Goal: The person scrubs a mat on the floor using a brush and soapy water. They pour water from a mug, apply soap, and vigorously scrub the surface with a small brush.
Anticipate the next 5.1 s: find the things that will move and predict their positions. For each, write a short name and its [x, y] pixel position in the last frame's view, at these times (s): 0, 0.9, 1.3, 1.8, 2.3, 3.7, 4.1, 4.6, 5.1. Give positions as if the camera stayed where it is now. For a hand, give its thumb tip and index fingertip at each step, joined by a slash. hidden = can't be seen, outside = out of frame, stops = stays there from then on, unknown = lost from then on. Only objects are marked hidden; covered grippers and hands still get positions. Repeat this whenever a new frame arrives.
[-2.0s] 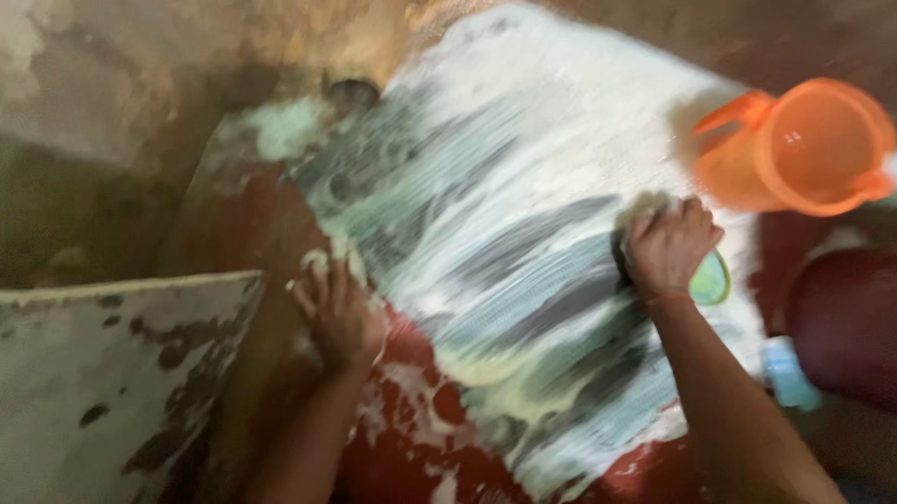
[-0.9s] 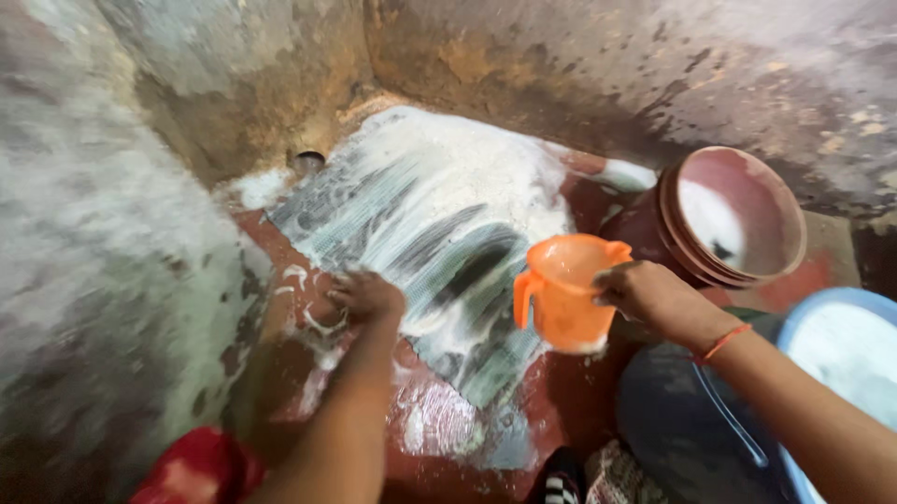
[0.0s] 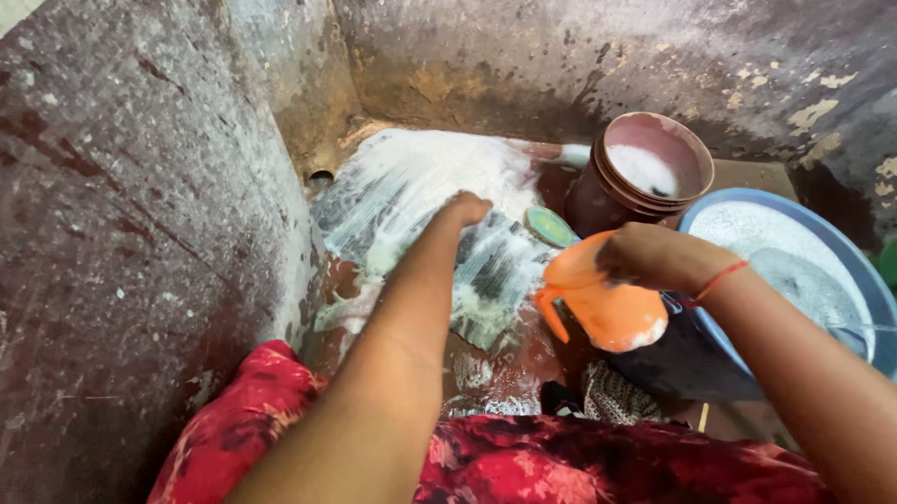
orange plastic mug: [605, 294] [582, 334] [569, 308] [587, 214] [670, 129] [788, 298] [775, 285] [770, 185] [523, 251]
left hand: [493, 204]/[473, 204] [497, 312]/[492, 308] [509, 269]/[493, 274] [569, 238]/[564, 217] [605, 68]/[610, 90] [461, 247]/[456, 253] [448, 255]/[434, 259] [456, 263]/[442, 261] [480, 213]/[487, 232]
right hand: [611, 284]/[610, 276] [591, 331]/[583, 317] [554, 295]/[551, 292] [607, 221]/[602, 211] [645, 119]/[611, 117] [704, 300]/[709, 304] [710, 292]/[723, 283] [782, 199]/[770, 197] [546, 272]/[545, 268]

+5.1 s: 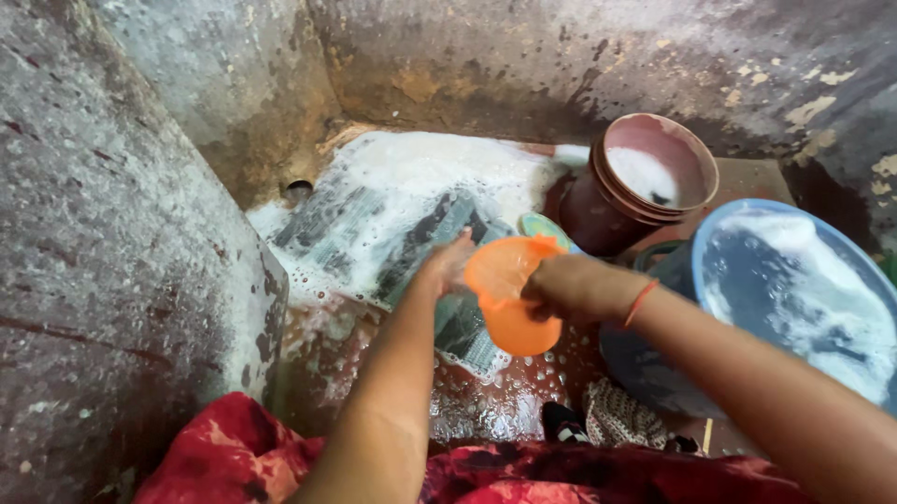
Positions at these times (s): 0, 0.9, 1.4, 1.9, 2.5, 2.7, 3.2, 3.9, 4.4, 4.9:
orange plastic mug: [516, 291] [422, 238] [417, 233] [443, 282] [340, 248] [343, 236] [311, 184] [325, 203] stops
green oval scrub brush: [542, 231] [532, 211] [484, 251] [485, 258] [483, 265] [482, 269] [478, 270] [502, 259] [539, 251] [532, 249]
left hand: [470, 232]/[478, 249] [424, 244]/[393, 204] [435, 260]/[437, 263] [441, 276]/[437, 278] [367, 283]/[362, 270] [361, 270]/[362, 261] [324, 212]/[317, 198] [446, 292]/[407, 261] [443, 337]/[399, 287] [437, 343]/[399, 283]
right hand: [543, 315]/[541, 310] [530, 232]/[532, 205] [473, 275]/[483, 246] [470, 273]/[470, 251] [468, 274]/[483, 251] [468, 277]/[484, 256] [463, 280]/[481, 257] [488, 261]/[506, 242] [510, 260]/[531, 246] [516, 247]/[536, 236]

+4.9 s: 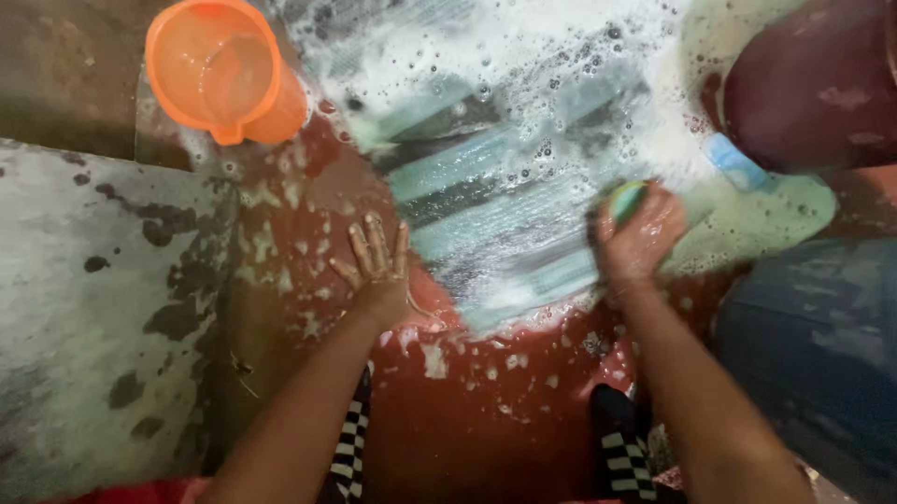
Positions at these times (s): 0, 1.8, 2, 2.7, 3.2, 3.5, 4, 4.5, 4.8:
green oval scrub brush: [634, 210] [445, 295] [667, 231] [550, 235] [575, 243] [676, 239] [678, 232] [672, 229] [438, 305]
left hand: [433, 334]/[393, 227] [417, 333]/[388, 224] [410, 334]/[381, 225] [410, 335]/[378, 228] [410, 331]/[383, 225] [410, 331]/[381, 226] [409, 329]/[380, 223] [412, 334]/[380, 228] [416, 332]/[386, 228]
right hand: [605, 200]/[650, 185] [453, 259]/[483, 228] [599, 210]/[649, 187] [509, 232]/[543, 214] [545, 233]/[575, 219] [623, 212]/[656, 202] [616, 208]/[650, 201] [613, 207]/[637, 195] [434, 284]/[452, 269]

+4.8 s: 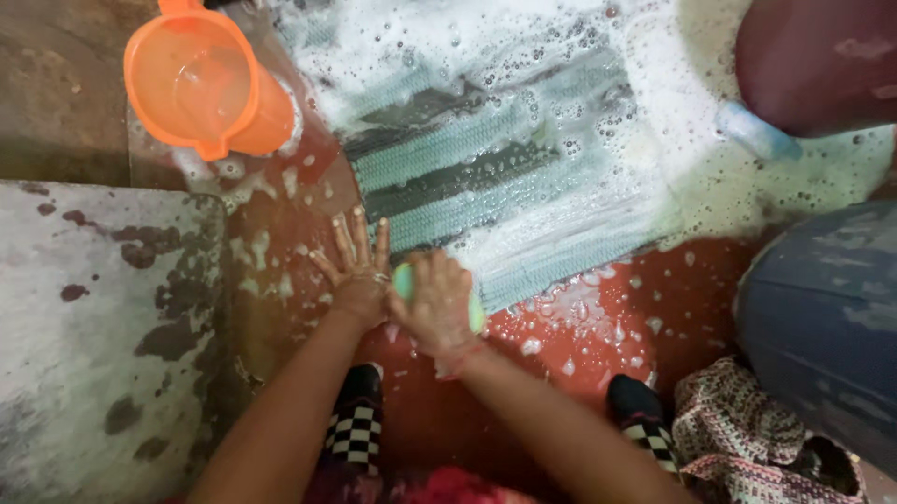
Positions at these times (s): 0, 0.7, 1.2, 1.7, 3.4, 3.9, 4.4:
green oval scrub brush: [436, 295] [641, 191] [578, 189] [554, 179] [662, 157] [646, 140] [671, 117]
left hand: [415, 324]/[377, 219] [407, 330]/[368, 223] [406, 330]/[368, 222] [407, 327]/[365, 220] [405, 327]/[352, 221] [407, 327]/[370, 253] [409, 327]/[354, 222]
right hand: [431, 274]/[449, 257] [591, 178]/[616, 162] [532, 180]/[551, 168] [505, 165]/[529, 149] [602, 122]/[641, 116] [586, 96]/[624, 89] [604, 82]/[639, 79]

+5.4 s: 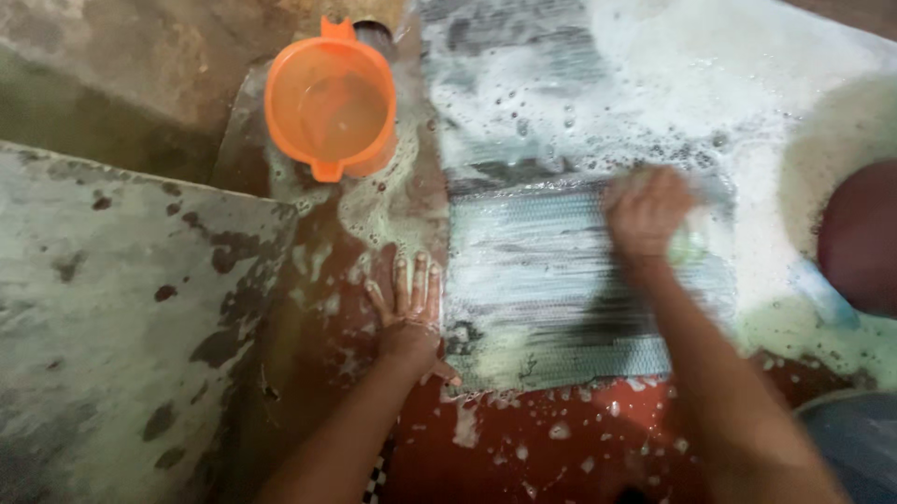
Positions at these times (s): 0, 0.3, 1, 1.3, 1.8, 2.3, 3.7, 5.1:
green oval scrub brush: [662, 221] [540, 213] [482, 195] [749, 190] [707, 188] [598, 227] [643, 284] [570, 363]
teal and dark striped mat: [577, 176] [577, 176] [577, 176] [577, 176] [577, 176] [577, 176] [577, 176] [557, 237]
left hand: [448, 386]/[427, 270] [454, 378]/[431, 265] [461, 384]/[431, 267] [459, 386]/[430, 268] [460, 385]/[434, 264] [459, 390]/[432, 270] [459, 390]/[430, 273] [519, 345]/[493, 286]
right hand: [616, 177]/[636, 166] [526, 186]/[546, 179] [462, 170]/[484, 163] [702, 132]/[751, 120] [667, 142]/[698, 139] [554, 202]/[572, 188] [606, 225]/[631, 236] [527, 332]/[544, 327]

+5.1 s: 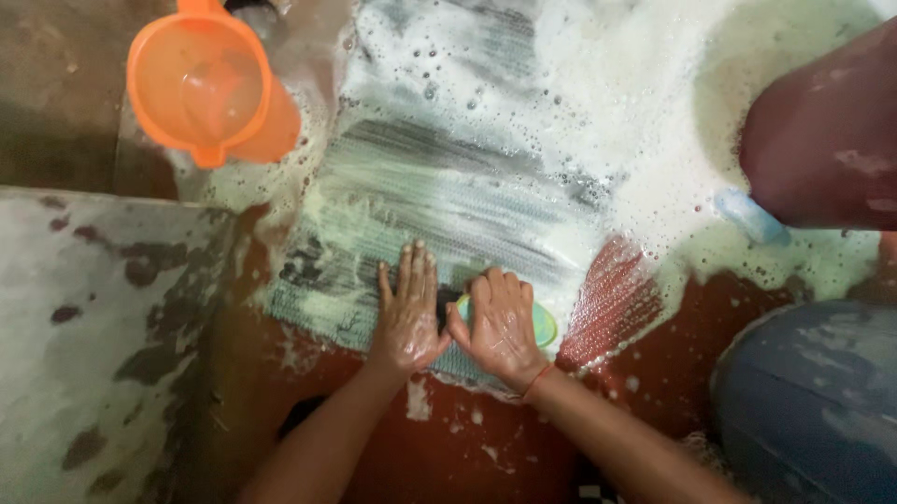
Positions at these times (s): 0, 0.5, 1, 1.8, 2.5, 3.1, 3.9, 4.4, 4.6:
green oval scrub brush: [506, 319] [494, 313] [535, 281] [556, 249] [501, 263] [503, 292] [493, 300] [484, 348] [602, 200]
teal and dark striped mat: [462, 189] [460, 185] [455, 186] [467, 182] [430, 206] [423, 208] [416, 217] stops
left hand: [458, 309]/[426, 253] [459, 314]/[426, 257] [460, 318]/[425, 255] [515, 279]/[477, 226] [453, 348]/[426, 293] [451, 352]/[424, 288] [451, 343]/[427, 287] [454, 353]/[429, 297] [449, 356]/[424, 302]
right hand: [460, 294]/[478, 287] [470, 265]/[490, 271] [481, 258]/[513, 256] [505, 215]/[526, 212] [480, 212]/[482, 211] [475, 241]/[483, 240] [466, 255]/[484, 269] [483, 268]/[496, 255] [553, 176]/[572, 169]

